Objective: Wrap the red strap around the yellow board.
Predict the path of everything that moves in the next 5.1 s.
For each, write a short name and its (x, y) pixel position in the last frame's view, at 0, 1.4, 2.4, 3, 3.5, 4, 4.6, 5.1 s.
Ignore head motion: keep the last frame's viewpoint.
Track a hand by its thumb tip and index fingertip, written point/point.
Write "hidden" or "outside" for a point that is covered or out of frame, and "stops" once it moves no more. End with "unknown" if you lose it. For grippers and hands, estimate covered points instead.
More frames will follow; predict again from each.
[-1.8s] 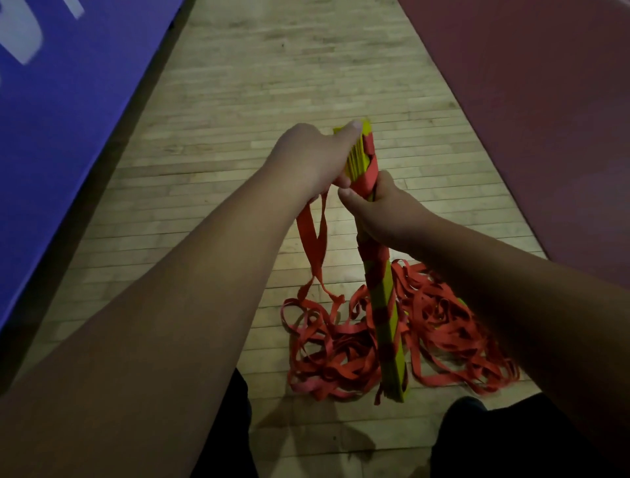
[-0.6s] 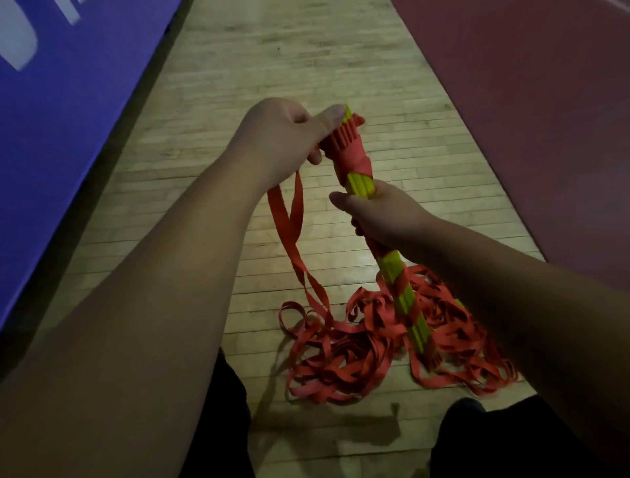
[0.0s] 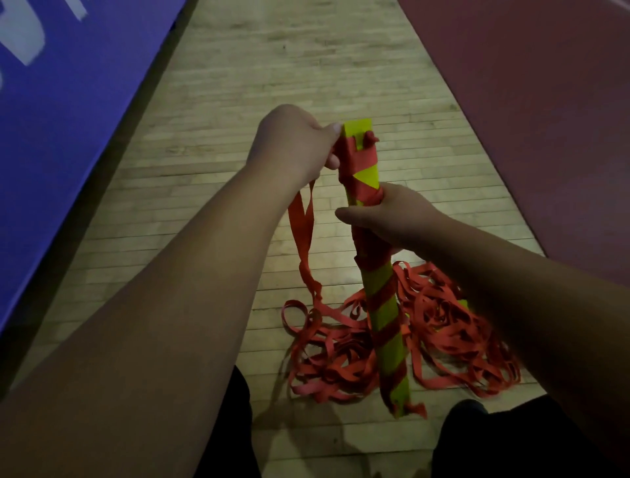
bundle of yellow boards: (377, 266) (379, 240) (366, 250) (386, 244) (379, 242) (380, 264) (386, 251) (381, 243)
long red strap: (303, 227) (310, 213) (307, 230) (300, 225) (314, 223) (318, 242) (332, 230) (322, 217)
left hand: (333, 119)/(335, 152) (345, 90)/(329, 119) (323, 113)/(317, 151) (325, 108)/(318, 157) (313, 125)/(316, 153) (336, 130)/(337, 177) (331, 102)/(327, 155) (339, 101)/(327, 138)
right hand: (336, 211)/(355, 210) (335, 200)/(337, 211) (326, 226)/(338, 210) (334, 214)/(342, 205) (343, 187)/(350, 196) (336, 219)/(353, 205) (330, 199)/(333, 209) (331, 200)/(342, 205)

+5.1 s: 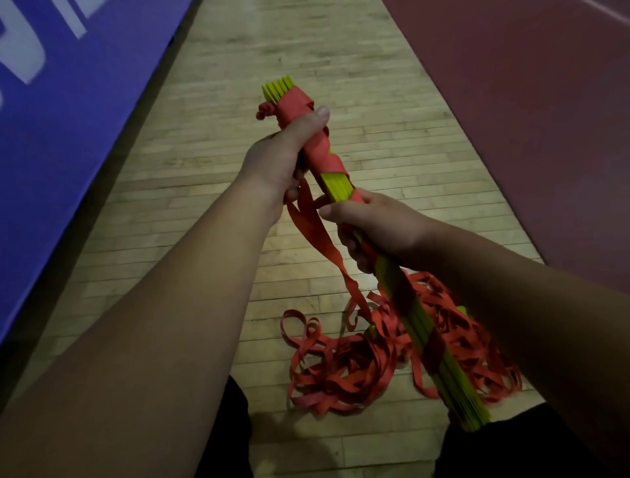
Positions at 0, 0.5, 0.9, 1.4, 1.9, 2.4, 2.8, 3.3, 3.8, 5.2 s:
bundle of yellow boards: (374, 254) (377, 248) (390, 262) (385, 262) (389, 276) (354, 254) (362, 240) (380, 260) (366, 255) (362, 243)
long red strap: (315, 229) (315, 230) (316, 247) (320, 231) (315, 248) (313, 224) (312, 222) (319, 249) (325, 236) (318, 240)
left hand: (329, 116)/(318, 152) (324, 113)/(312, 162) (327, 147)/(322, 183) (322, 130)/(311, 151) (334, 160)/(323, 195) (330, 136)/(310, 164) (325, 113)/(308, 152) (323, 150)/(322, 189) (330, 132)/(319, 175) (325, 130)/(324, 186)
right hand: (323, 212)/(334, 217) (325, 211)/(341, 205) (328, 226)/(355, 212) (338, 206)/(336, 238) (331, 234)/(347, 240) (322, 213)/(322, 228) (329, 222)/(327, 238) (332, 228)/(347, 235) (321, 217)/(326, 234) (326, 221)/(343, 213)

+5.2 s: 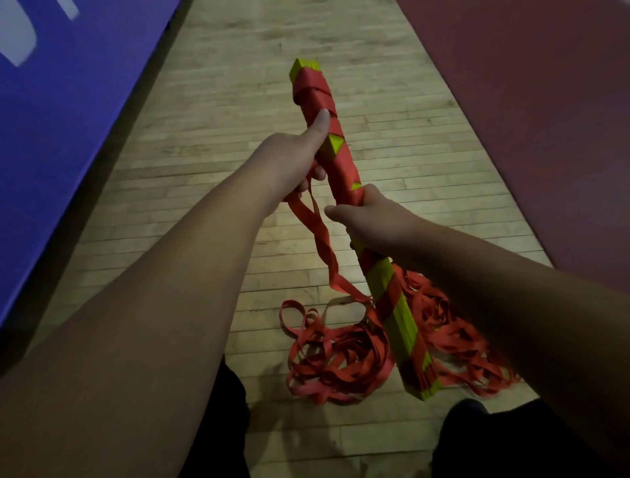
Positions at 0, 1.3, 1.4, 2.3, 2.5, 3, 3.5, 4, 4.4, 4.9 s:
bundle of yellow boards: (362, 232) (371, 232) (373, 233) (368, 237) (369, 235) (362, 229) (360, 230) (354, 224) (358, 204) (355, 237)
long red strap: (317, 229) (309, 228) (309, 231) (300, 238) (312, 241) (315, 221) (311, 242) (322, 232) (315, 198) (322, 237)
left hand: (325, 112)/(324, 173) (311, 131)/(306, 165) (315, 135)/(311, 167) (308, 116)/(310, 167) (335, 129)/(322, 173) (310, 104)/(308, 142) (313, 134)/(315, 182) (322, 126)/(318, 169) (330, 96)/(333, 148) (314, 141)/(317, 177)
right hand: (326, 208)/(343, 201) (329, 205)/(340, 204) (333, 207)/(347, 201) (326, 184)/(338, 218) (324, 193)/(358, 211) (328, 182)/(322, 204) (329, 211)/(337, 219) (329, 189)/(335, 209) (331, 190)/(320, 202) (319, 192)/(325, 216)

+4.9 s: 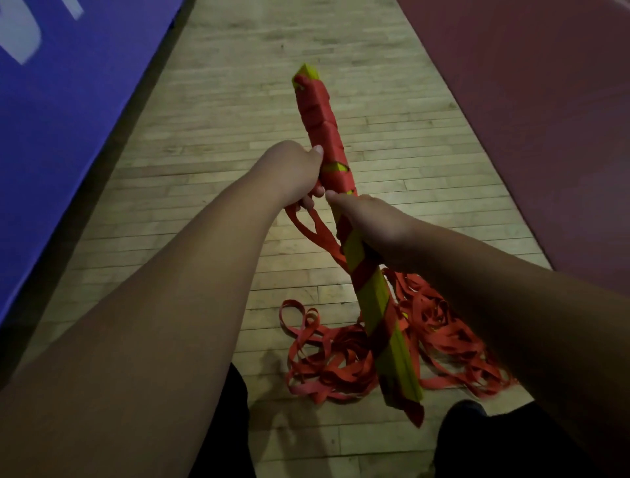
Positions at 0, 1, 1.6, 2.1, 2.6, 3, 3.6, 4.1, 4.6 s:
bundle of yellow boards: (356, 237) (367, 233) (367, 225) (359, 221) (358, 230) (359, 216) (347, 218) (350, 189) (351, 199)
long red strap: (323, 237) (337, 241) (313, 247) (313, 253) (318, 247) (325, 234) (316, 254) (315, 234) (315, 248)
left hand: (317, 141)/(319, 177) (336, 122)/(327, 162) (322, 123)/(313, 179) (315, 137)/(312, 187) (336, 150)/(328, 186) (319, 124)/(311, 154) (323, 141)/(321, 190) (318, 103)/(320, 143) (337, 136)/(321, 177)
right hand: (321, 192)/(326, 215) (321, 182)/(337, 196) (329, 190)/(337, 210) (326, 200)/(341, 215) (336, 218)/(338, 228) (325, 189)/(323, 203) (322, 212)/(336, 207) (329, 172)/(318, 187) (311, 205)/(349, 194)

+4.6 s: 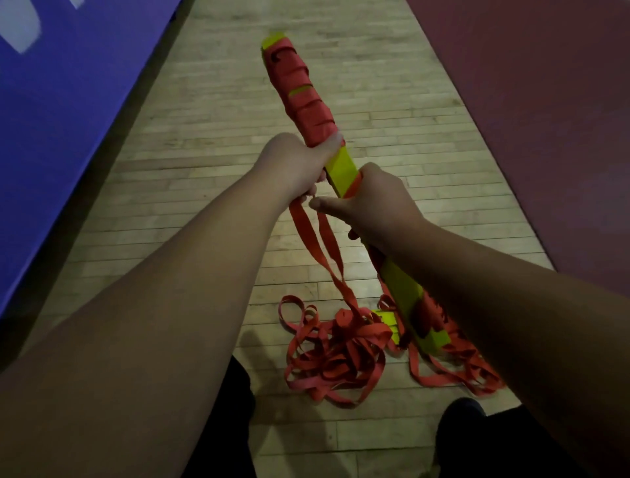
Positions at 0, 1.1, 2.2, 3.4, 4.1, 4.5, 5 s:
bundle of yellow boards: (352, 195) (346, 168) (336, 199) (362, 224) (354, 222) (362, 212) (377, 219)
long red strap: (315, 244) (321, 220) (300, 242) (317, 253) (317, 252) (319, 247) (323, 253)
left hand: (339, 130)/(322, 172) (333, 101)/(313, 127) (323, 126)/(312, 166) (383, 178)/(351, 211) (381, 222)/(340, 213) (379, 207)/(352, 210) (397, 193)/(376, 213)
right hand: (311, 200)/(350, 189) (329, 207)/(328, 202) (328, 219)/(338, 218) (367, 127)/(363, 134) (369, 167)/(370, 155) (357, 144)/(384, 137) (372, 128)/(377, 138)

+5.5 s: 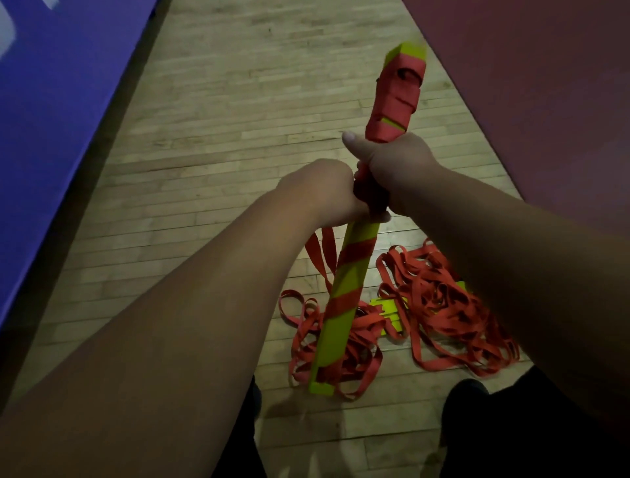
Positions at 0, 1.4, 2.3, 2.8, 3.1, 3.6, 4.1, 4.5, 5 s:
bundle of yellow boards: (365, 219) (362, 234) (371, 225) (360, 226) (370, 235) (368, 224) (375, 213) (356, 221) (370, 212)
long red strap: (318, 252) (322, 254) (333, 256) (317, 260) (330, 258) (319, 263) (326, 254) (306, 260) (324, 247)
left hand: (384, 213)/(347, 211) (386, 221)/(352, 227) (397, 215)/(376, 217) (386, 234)/(347, 228) (403, 208)/(376, 216) (389, 232)/(350, 234) (392, 202)/(370, 212) (379, 230)/(348, 225) (396, 186)/(370, 203)
right hand: (342, 134)/(363, 156) (364, 123)/(374, 150) (378, 100)/(373, 116) (357, 126)/(374, 138) (381, 99)/(366, 114) (374, 135)/(384, 145) (371, 98)/(366, 115) (367, 143)/(372, 147) (375, 102)/(374, 123)

